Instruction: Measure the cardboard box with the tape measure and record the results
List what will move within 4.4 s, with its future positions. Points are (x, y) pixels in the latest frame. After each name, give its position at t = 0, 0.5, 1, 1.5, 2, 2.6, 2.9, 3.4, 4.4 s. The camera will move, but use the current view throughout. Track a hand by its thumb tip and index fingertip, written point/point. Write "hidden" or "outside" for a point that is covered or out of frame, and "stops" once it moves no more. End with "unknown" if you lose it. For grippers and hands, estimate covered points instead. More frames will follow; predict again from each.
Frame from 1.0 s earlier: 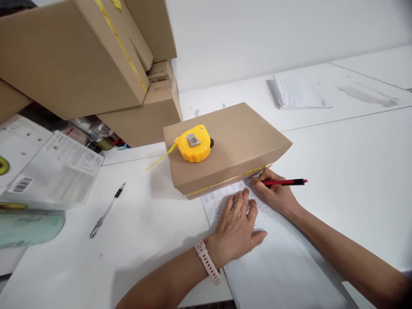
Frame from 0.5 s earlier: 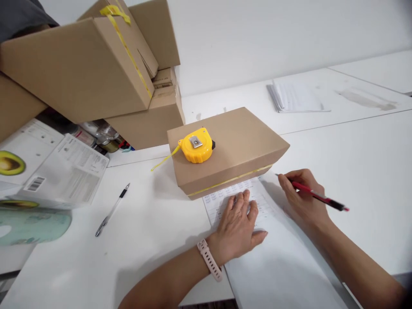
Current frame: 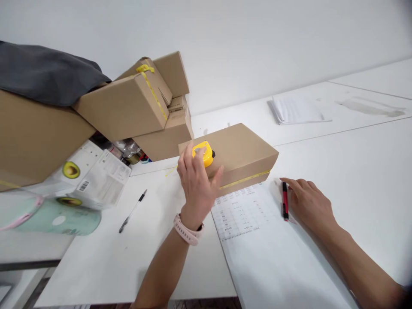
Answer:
yellow tape measure: (203, 154) (222, 173) (171, 164) (152, 166) (168, 161) (258, 230) (259, 194) (263, 202) (178, 178)
left hand: (221, 170)/(215, 156) (236, 178)/(212, 150) (166, 164)/(158, 151) (139, 158)/(144, 165) (156, 153)/(161, 160) (263, 277)/(254, 234) (266, 199)/(260, 197) (275, 207)/(261, 201) (171, 190)/(166, 172)
right hand: (294, 190)/(279, 180) (289, 176)/(274, 172) (277, 121)/(276, 125) (244, 133)/(253, 136) (241, 135)/(249, 144) (206, 130)/(217, 137) (204, 129)/(212, 133) (207, 133)/(213, 135) (247, 118)/(244, 121)

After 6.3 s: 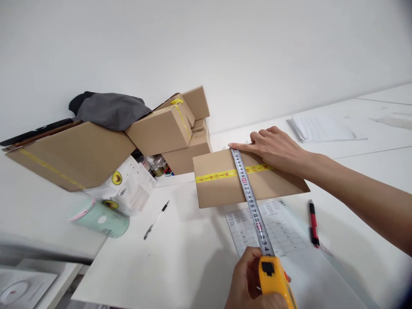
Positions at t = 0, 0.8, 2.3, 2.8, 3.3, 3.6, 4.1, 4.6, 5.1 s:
yellow tape measure: (275, 282) (267, 238) (209, 233) (265, 298) (248, 239) (224, 170) (220, 170) stops
red and black pen: (313, 223) (313, 223) (313, 223) (313, 223) (313, 223) (312, 226) (369, 211) (308, 201) (309, 200)
small cardboard box with yellow tape: (248, 176) (249, 178) (238, 180) (242, 180) stops
left hand: (287, 307)/(269, 261) (278, 243)/(261, 212) (215, 234)/(199, 215) outside/(266, 260) (260, 258)/(242, 199) (227, 175)/(224, 155) (287, 251)/(284, 242) (298, 253)/(284, 226) (296, 250)/(284, 225)
right hand: (250, 147)/(230, 145) (255, 150)/(232, 147) (268, 184)/(263, 173) (322, 210)/(311, 223) (313, 202)/(319, 206) (302, 208)/(299, 202) (339, 198)/(346, 195) (288, 196)/(284, 211) (278, 200)/(286, 207)

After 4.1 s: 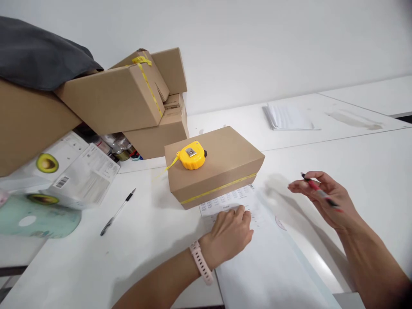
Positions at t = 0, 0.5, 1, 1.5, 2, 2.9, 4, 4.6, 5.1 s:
red and black pen: (321, 192) (268, 182) (262, 177) (260, 180) (259, 180) (262, 181) (265, 182) (266, 183) (279, 194)
left hand: (252, 231)/(250, 223) (260, 231)/(251, 207) stops
right hand: (301, 181)/(304, 178) (257, 181)/(252, 194) (249, 184)/(255, 191) (246, 186)/(256, 194) (245, 186)/(256, 193) (246, 187)/(258, 193) (248, 186)/(259, 193) (251, 187)/(259, 193) (268, 187)/(266, 184)

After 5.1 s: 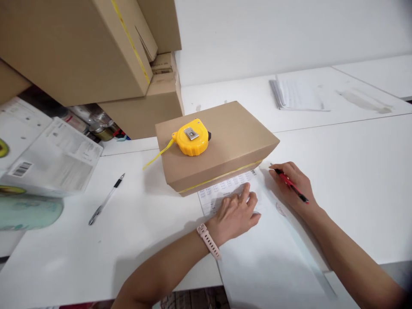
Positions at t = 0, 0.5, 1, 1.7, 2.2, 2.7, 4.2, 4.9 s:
yellow tape measure: (192, 138) (194, 136) (222, 166) (124, 162) (142, 150) (141, 149) (176, 227) (153, 150)
red and black pen: (290, 185) (283, 195) stops
small cardboard box with yellow tape: (216, 148) (216, 148) (216, 148) (216, 148) (216, 148) (216, 148) (216, 148) (211, 126)
left hand: (257, 213)/(252, 195) (216, 153)/(200, 125) (249, 192)/(213, 143) (97, 165)/(109, 154) (119, 145)/(128, 144) (117, 148)/(126, 146) (178, 286)/(154, 213) (141, 154)/(143, 140)
right hand: (273, 174)/(270, 171) (281, 172)/(270, 162) (304, 160)/(268, 154) (269, 97)/(274, 106) (237, 115)/(240, 124) (240, 114)/(252, 123) (279, 79)/(256, 103) (230, 69)/(232, 91)

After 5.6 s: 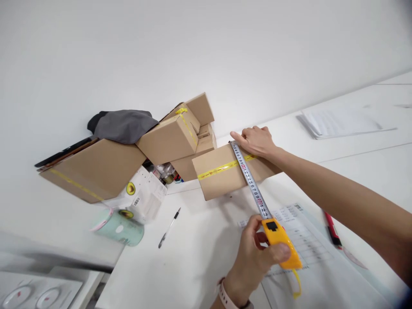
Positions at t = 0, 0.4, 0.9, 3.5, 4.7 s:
yellow tape measure: (281, 244) (287, 244) (291, 240) outside (273, 238)
small cardboard box with yellow tape: (235, 169) (234, 173) (232, 171) (245, 191) (242, 171)
left hand: (297, 253)/(277, 225) (306, 254)/(283, 225) (311, 251)/(286, 223) outside/(291, 305) (288, 247)/(273, 222)
right hand: (233, 134)/(243, 146) (227, 139)/(240, 145) (228, 138)/(240, 143) (340, 174)/(318, 182) (247, 136)/(247, 144)

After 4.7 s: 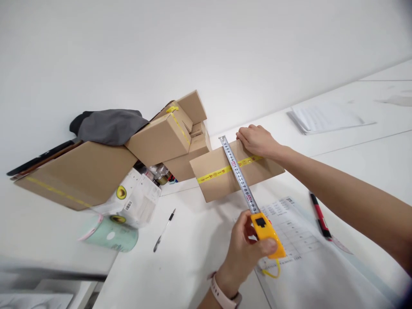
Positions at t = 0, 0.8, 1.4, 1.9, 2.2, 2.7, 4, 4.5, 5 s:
yellow tape measure: (267, 235) (277, 243) outside outside outside (214, 175) (243, 164) stops
red and black pen: (320, 215) (320, 215) (320, 215) (320, 215) (320, 215) (312, 207) hidden (259, 211) (269, 220)
small cardboard box with yellow tape: (235, 169) (232, 174) (236, 181) (235, 185) stops
left hand: (281, 244)/(267, 219) (296, 258)/(275, 233) outside/(288, 285) outside/(275, 296) outside/(253, 274) (214, 184)/(214, 168) (258, 250)/(261, 245) (261, 258)/(258, 236) (263, 257)/(255, 237)
right hand: (239, 133)/(239, 142) (225, 144)/(237, 145) (243, 168)/(248, 168) (331, 210)/(315, 204) (303, 269)/(286, 252) (303, 214)/(305, 211) unknown

